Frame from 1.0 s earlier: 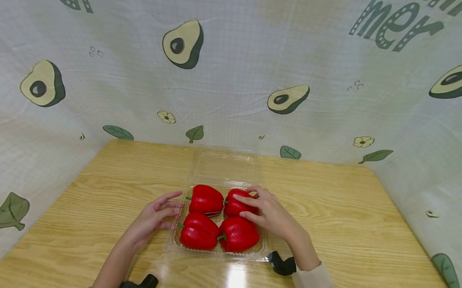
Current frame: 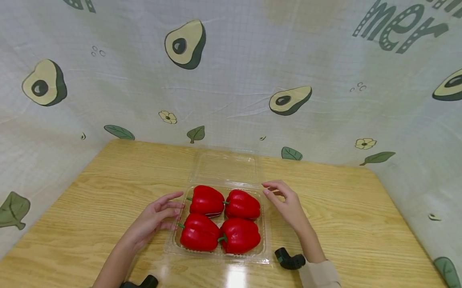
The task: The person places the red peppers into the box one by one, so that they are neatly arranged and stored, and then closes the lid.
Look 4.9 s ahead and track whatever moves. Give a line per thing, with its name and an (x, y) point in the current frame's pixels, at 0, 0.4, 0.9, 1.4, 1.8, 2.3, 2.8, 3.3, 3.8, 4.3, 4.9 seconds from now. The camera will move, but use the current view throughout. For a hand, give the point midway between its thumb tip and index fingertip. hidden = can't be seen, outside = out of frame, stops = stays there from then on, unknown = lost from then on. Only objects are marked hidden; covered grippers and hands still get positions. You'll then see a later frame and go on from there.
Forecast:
clear plastic clamshell box lid: (226, 167) (226, 167) (226, 167) (226, 168) (226, 168) (226, 167) (227, 166) (227, 163) (228, 157) (230, 152) (231, 153)

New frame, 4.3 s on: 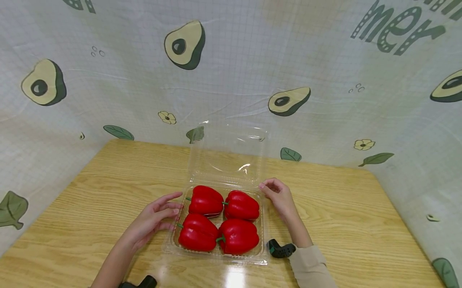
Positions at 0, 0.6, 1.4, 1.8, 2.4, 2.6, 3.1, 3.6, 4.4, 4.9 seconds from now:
clear plastic clamshell box lid: (229, 153) (230, 153) (230, 159) (228, 170) (229, 166) (227, 176) (223, 195) (222, 204) (220, 217) (220, 217)
right hand: (263, 188) (264, 189) (265, 192) (266, 193) (270, 192) (271, 192) (269, 192) (266, 190) (257, 201) (257, 202)

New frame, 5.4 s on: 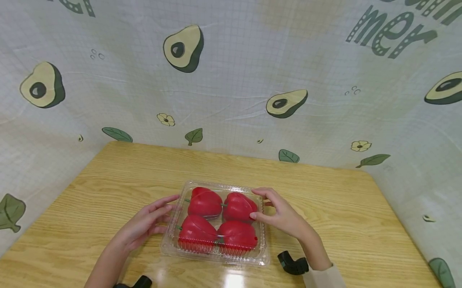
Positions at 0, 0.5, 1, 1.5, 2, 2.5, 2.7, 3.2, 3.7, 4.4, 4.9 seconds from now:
left hand: (175, 204) (167, 217) (158, 246) (162, 260) stops
right hand: (253, 206) (251, 206) (251, 207) (251, 207) (251, 206) (251, 206) (251, 205) (252, 203) (264, 209) (270, 242) (265, 266)

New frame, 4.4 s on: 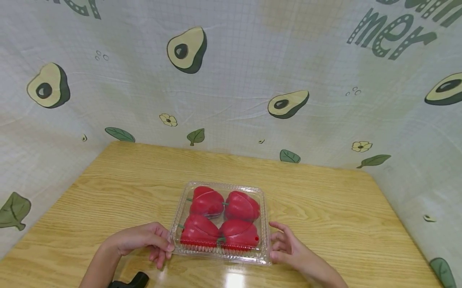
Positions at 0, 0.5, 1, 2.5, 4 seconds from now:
right hand: (272, 241) (267, 265) stops

